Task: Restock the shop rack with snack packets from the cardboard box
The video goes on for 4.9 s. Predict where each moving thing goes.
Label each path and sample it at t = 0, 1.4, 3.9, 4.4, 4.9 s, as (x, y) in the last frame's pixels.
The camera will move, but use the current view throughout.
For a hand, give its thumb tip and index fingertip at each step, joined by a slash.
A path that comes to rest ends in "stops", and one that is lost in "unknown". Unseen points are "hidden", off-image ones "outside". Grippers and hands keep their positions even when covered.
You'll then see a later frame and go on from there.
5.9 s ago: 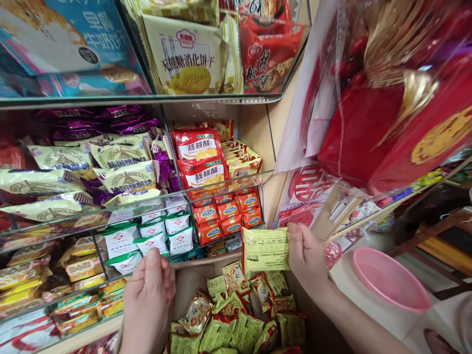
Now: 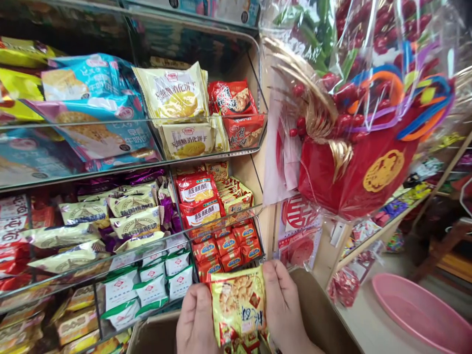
yellow snack packet with red edges: (238, 306) (243, 287) (220, 175) stops
right hand: (266, 265)/(262, 285) (245, 276)/(243, 271) (232, 179)/(233, 160) (263, 309)/(256, 307) (251, 306)/(248, 311)

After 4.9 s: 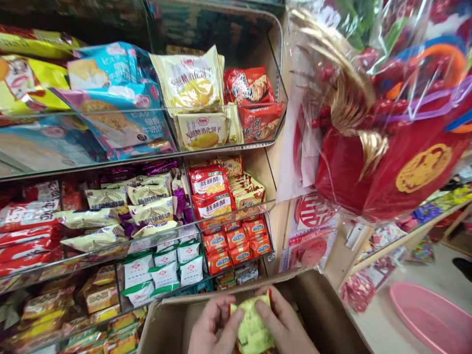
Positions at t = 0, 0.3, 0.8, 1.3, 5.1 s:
yellow snack packet with red edges: (252, 323) (244, 294) (243, 295) (240, 300) hidden
left hand: (233, 299)/(229, 295) (218, 277)/(223, 285) (218, 281)/(220, 286) (211, 273)/(216, 281) unknown
right hand: (258, 297)/(255, 301) (263, 265)/(257, 282) (259, 263)/(260, 281) (263, 265)/(264, 286) unknown

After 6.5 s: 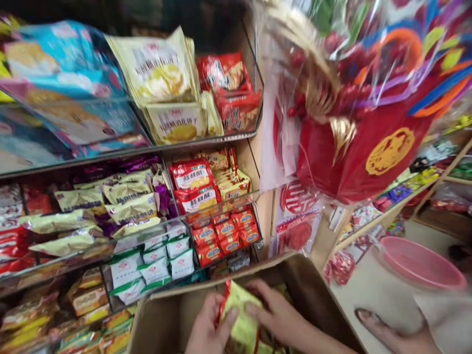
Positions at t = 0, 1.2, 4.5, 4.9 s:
yellow snack packet with red edges: (241, 316) (235, 275) hidden (218, 160)
left hand: (238, 301)/(235, 305) (203, 275)/(208, 274) unknown
right hand: (246, 310)/(244, 299) (257, 258)/(258, 273) unknown

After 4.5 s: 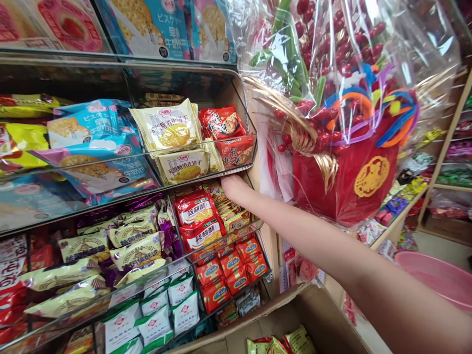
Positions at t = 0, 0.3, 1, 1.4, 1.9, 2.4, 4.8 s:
yellow snack packet with red edges: hidden hidden (259, 320) (245, 307) (256, 338) (247, 323) (218, 193)

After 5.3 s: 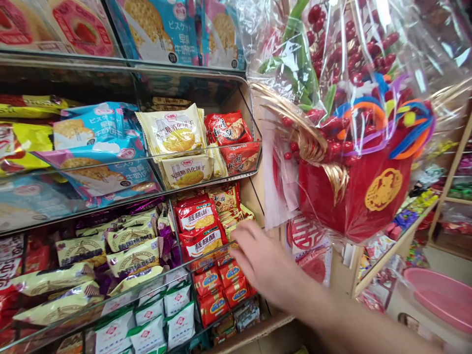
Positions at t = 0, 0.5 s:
right hand: (235, 247)/(230, 241) outside

